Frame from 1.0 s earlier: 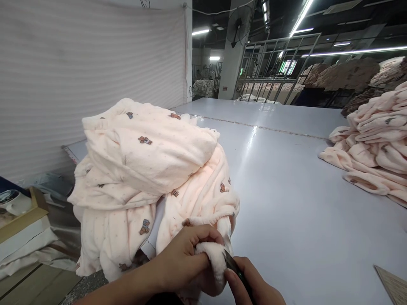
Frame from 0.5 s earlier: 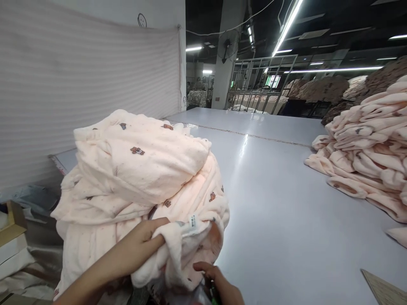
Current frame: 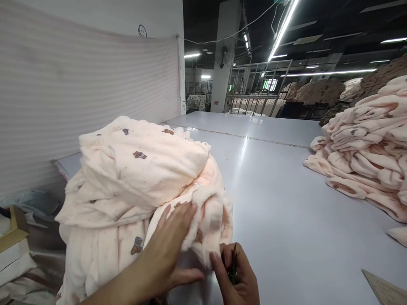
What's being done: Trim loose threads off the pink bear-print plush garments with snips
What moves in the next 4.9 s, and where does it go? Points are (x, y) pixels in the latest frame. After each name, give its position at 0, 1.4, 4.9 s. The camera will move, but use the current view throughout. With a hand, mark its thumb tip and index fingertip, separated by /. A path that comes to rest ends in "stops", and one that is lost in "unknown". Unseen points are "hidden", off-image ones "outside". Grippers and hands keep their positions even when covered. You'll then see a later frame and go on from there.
pink bear-print plush garment: (194, 216) (186, 204) hidden
pink bear-print plush garment: (145, 161) (140, 160) (157, 186)
left hand: (197, 271)/(195, 210) (110, 140)/(119, 141) (207, 224)/(208, 256)

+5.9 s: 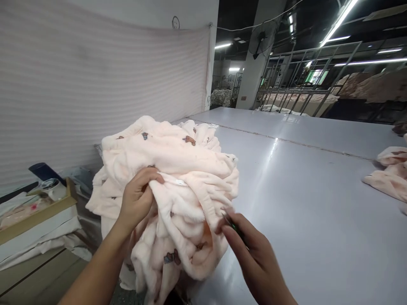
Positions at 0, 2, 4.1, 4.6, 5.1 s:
pink bear-print plush garment: (181, 191) (174, 187) (174, 148) hidden hidden
green thread snips: (234, 226) hidden outside hidden hidden
left hand: (154, 183)/(163, 185) (208, 217)/(206, 235) outside/(280, 301) outside unknown

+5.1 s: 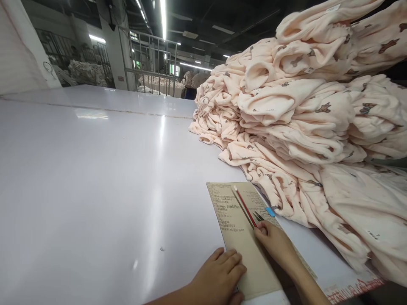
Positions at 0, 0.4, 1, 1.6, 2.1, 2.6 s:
red and black pencil: (245, 208) (279, 240) (262, 218) stops
left hand: (245, 303)/(248, 270) (241, 280)/(242, 270) (239, 251)/(239, 261) stops
right hand: (253, 224)/(257, 231) (244, 212)/(242, 222) (239, 211)/(241, 226) stops

